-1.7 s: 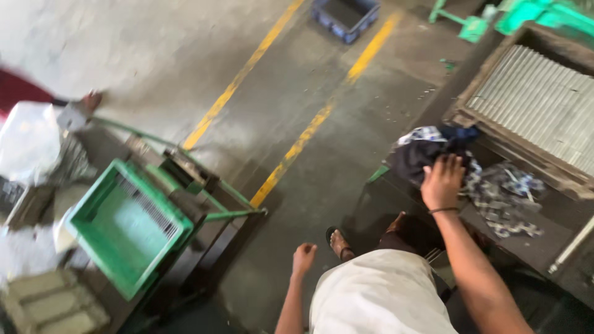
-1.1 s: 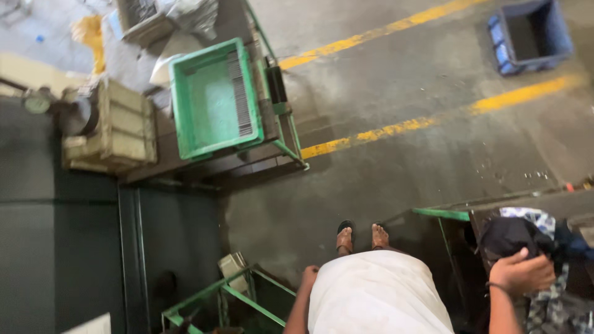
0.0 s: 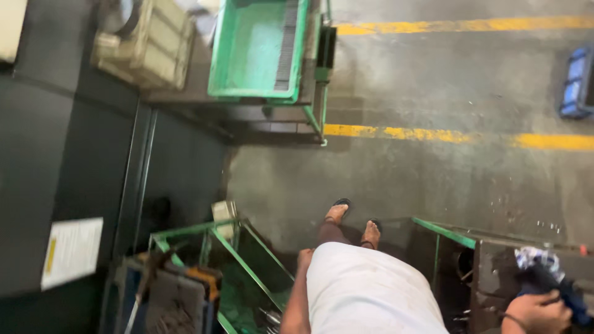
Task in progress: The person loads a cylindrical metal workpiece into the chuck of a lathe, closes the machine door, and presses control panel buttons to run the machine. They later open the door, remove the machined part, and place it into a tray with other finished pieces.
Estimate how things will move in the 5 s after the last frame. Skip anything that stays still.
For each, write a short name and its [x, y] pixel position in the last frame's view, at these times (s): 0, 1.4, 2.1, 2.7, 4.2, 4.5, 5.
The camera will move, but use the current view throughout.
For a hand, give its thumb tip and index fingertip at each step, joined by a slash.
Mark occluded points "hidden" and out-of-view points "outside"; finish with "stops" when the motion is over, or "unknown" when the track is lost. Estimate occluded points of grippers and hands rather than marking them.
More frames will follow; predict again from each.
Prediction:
left hand: [322, 239]/[318, 246] [393, 252]/[391, 246] [406, 327]/[412, 318] outside outside outside outside
right hand: [562, 289]/[555, 297] [370, 331]/[367, 332] outside [295, 290]/[293, 282] outside outside outside

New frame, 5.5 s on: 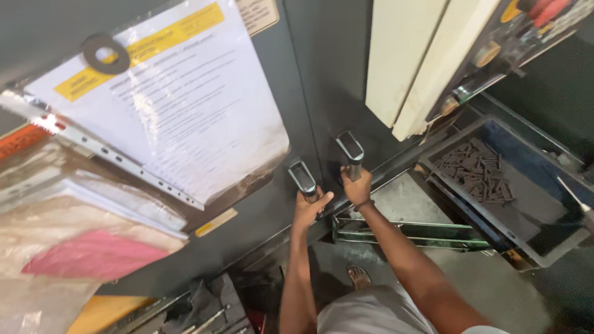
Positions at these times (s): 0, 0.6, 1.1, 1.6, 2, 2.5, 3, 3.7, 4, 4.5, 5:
dark gray sliding machine door with papers attached: [204, 158] [165, 199] [176, 200] [190, 189] [195, 186] [195, 185] [198, 182] [201, 179] [201, 180] [203, 177] [200, 181]
plain dark gray sliding machine door: [339, 93] [338, 85] stops
left hand: [332, 193]/[320, 201] [331, 185]/[321, 194] stops

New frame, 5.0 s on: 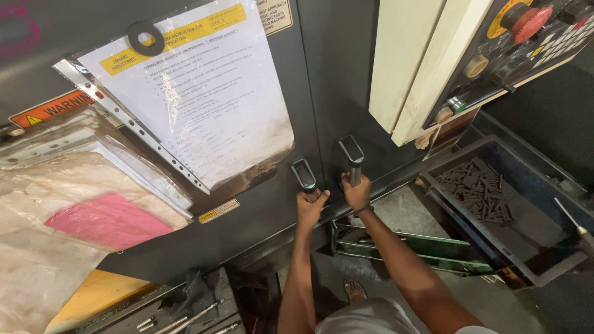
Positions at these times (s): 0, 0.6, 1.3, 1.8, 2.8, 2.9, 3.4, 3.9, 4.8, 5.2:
dark gray sliding machine door with papers attached: [204, 156] [204, 158] [205, 159] [206, 160] [207, 161] [208, 161] [206, 155] [182, 171] [21, 252] [34, 277]
plain dark gray sliding machine door: [342, 93] [343, 95] [343, 99] [342, 101] [341, 103] [342, 102] [344, 95] [347, 107] hidden hidden
short hollow machined metal part: hidden hidden hidden hidden hidden hidden hidden hidden [219, 98] [191, 112]
left hand: [329, 188]/[320, 199] [329, 188]/[321, 199] [309, 191]/[322, 192] [303, 190]/[321, 194] [314, 190]/[320, 188] [314, 191]/[319, 188] [316, 201]/[318, 198] [313, 212]/[304, 223] [188, 298]/[187, 295] [190, 305]/[185, 302]
right hand: [341, 169]/[344, 173] [340, 169]/[344, 173] [340, 169]/[345, 173] [341, 170]/[345, 174] [341, 170]/[344, 174] [341, 170]/[344, 174] [342, 169]/[345, 174] [348, 171]/[356, 173] [231, 97]/[232, 105] [198, 109]/[198, 112]

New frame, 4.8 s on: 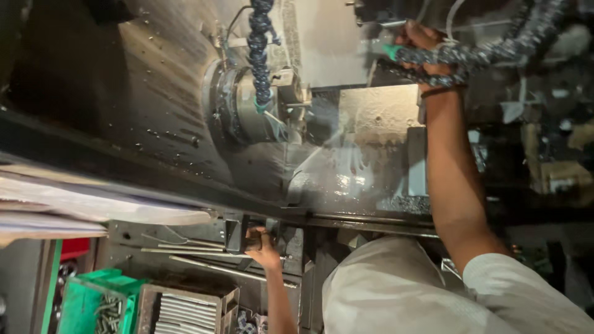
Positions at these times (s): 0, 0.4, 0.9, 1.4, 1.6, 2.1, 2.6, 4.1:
dark gray sliding machine door with papers attached: [139, 181] [147, 207] [164, 216] [207, 195] [207, 195] [207, 195] [207, 195] [152, 176]
short hollow machined metal part: [394, 23] [345, 36] [399, 104] [377, 244] [405, 285] [276, 259] [253, 232] [269, 237]
left hand: [265, 232]/[264, 230] [264, 236]/[261, 234] [264, 237]/[257, 237] [366, 262]/[363, 241] [393, 281]/[401, 272] [288, 252]/[285, 244] [260, 228]/[256, 225] [271, 225]/[266, 226]
right hand: [412, 30]/[406, 41] [356, 35]/[354, 38] [400, 107]/[402, 113] [377, 251]/[384, 242] [399, 287]/[407, 278] outside [571, 311]/outside [345, 263]/[349, 267]

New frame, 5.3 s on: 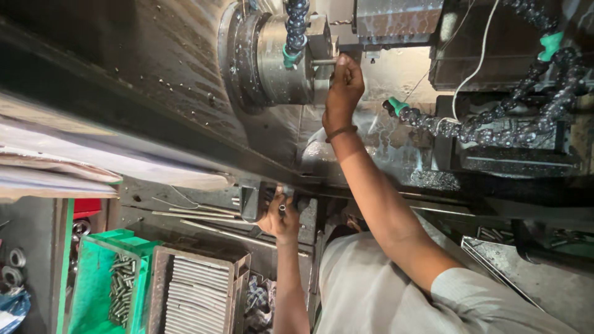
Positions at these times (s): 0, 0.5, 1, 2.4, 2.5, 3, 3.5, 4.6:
dark gray sliding machine door with papers attached: [139, 130] [137, 136] [132, 135] [137, 132] [136, 133] [160, 118] [289, 118] [378, 145]
short hollow machined metal part: [282, 207] [284, 207] [286, 206] [288, 206] [288, 206] [298, 209] [382, 240] [454, 212]
cylindrical metal bar stock: [327, 62] [331, 61] [333, 61] [340, 61] [340, 61] [339, 57] hidden hidden
left hand: [286, 194]/[282, 196] [289, 193]/[282, 194] [288, 191]/[282, 194] [286, 196]/[284, 194] [289, 194]/[284, 195] [308, 203]/[301, 198] [384, 232]/[385, 228] [455, 211]/[457, 199]
right hand: [343, 57]/[338, 54] [341, 56]/[335, 70] [342, 54]/[336, 70] [355, 57]/[343, 59] [355, 56]/[343, 61] [350, 61]/[340, 63] [436, 198]/[448, 188] outside

